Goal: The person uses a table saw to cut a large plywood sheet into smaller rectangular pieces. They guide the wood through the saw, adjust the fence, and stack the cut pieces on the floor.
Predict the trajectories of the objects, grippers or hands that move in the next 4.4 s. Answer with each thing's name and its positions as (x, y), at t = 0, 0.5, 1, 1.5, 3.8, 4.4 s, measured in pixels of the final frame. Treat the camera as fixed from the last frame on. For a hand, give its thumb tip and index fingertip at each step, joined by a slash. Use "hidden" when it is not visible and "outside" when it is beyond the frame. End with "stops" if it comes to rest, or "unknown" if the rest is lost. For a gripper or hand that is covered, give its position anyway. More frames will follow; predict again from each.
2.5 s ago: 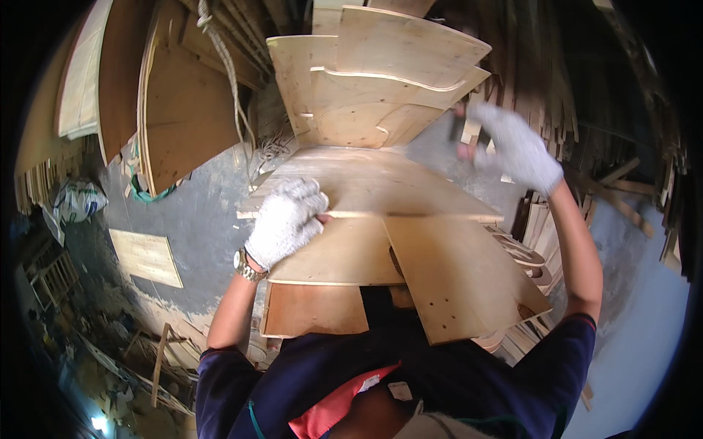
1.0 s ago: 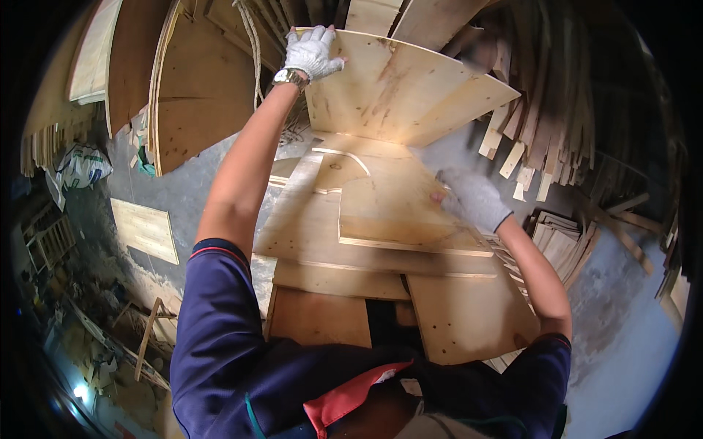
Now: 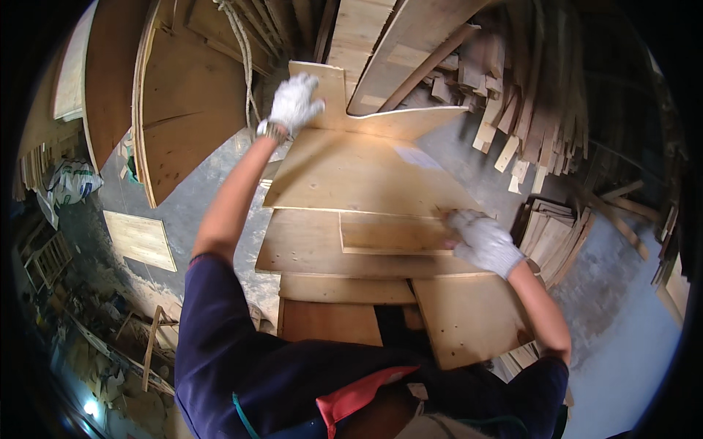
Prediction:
V-notched plywood sheet: (351, 122) (361, 122) (382, 133) (473, 178) (305, 393) (275, 350)
stack of plywood offcuts: (379, 269) (398, 257) (401, 254) (451, 311) (390, 115) hidden
wide plywood sheet: (357, 176) (376, 165) (386, 174) (435, 243) hidden hidden
narrow rectangular plywood panel: (395, 234) (416, 221) (422, 220) (481, 298) hidden hidden
left hand: (322, 105)/(313, 83) (312, 91)/(312, 80) (351, 122)/(347, 123) (237, 102)/(237, 90) outside (341, 364)/(340, 349)
right hand: (451, 243)/(454, 219) (514, 339)/(516, 319) (523, 329)/(524, 300) (526, 308)/(525, 287) (249, 206)/(234, 206) (225, 325)/(231, 316)

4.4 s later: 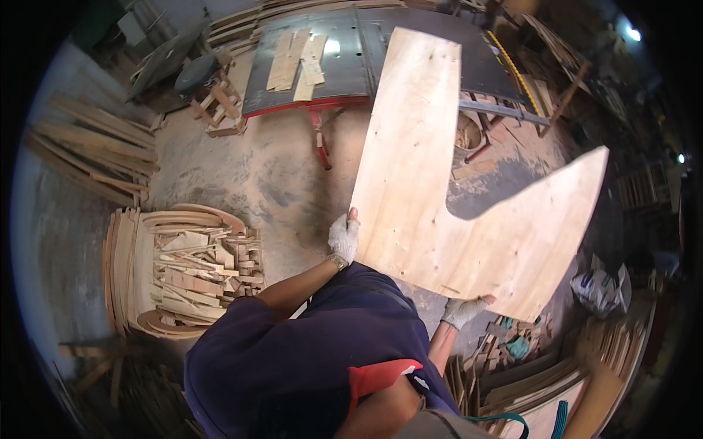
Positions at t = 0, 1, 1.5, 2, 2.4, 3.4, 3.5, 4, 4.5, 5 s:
V-notched plywood sheet: (445, 244) (431, 246) (439, 244) (437, 261) (432, 258) (482, 333) (481, 333) (478, 305) (482, 295) (484, 286)
left hand: (353, 214)/(355, 225) (343, 236)/(335, 242) (359, 222)/(346, 224) (377, 288)/(371, 264) (347, 246)/(339, 252) (427, 351)/(415, 353) (423, 349)/(413, 351) (430, 349)/(435, 334) (435, 339)/(442, 324) (430, 307)/(433, 291)
right hand: (495, 298)/(484, 278) (475, 289)/(476, 277) (474, 285)/(470, 277) (474, 295)/(471, 287) (471, 303)/(471, 295) (509, 358)/(508, 350) (509, 354)/(506, 348) (499, 325)/(495, 323) (506, 312)/(503, 311) (507, 306)/(505, 306)

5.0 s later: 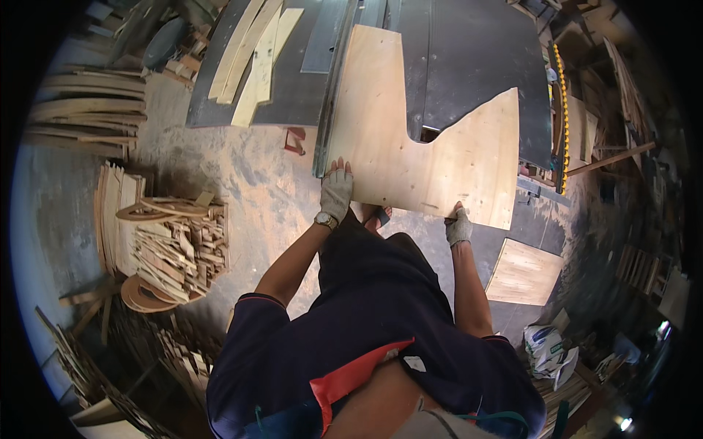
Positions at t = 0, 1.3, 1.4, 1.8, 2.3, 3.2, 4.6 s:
V-notched plywood sheet: (417, 167) (411, 126) (411, 124) (411, 110) (413, 104) (415, 78) (418, 52)
left hand: (346, 183)/(345, 162) (346, 155)/(349, 123) (344, 153)/(346, 123) (327, 134)/(329, 117) (327, 127)/(328, 109) (335, 96)/(336, 80) (340, 66)/(341, 55)
right hand: (459, 202)/(458, 203) (404, 171)/(406, 145) (403, 169)/(405, 144) (404, 157)/(405, 133) (405, 145)/(404, 123) (411, 120)/(410, 97) (418, 88)/(410, 70)

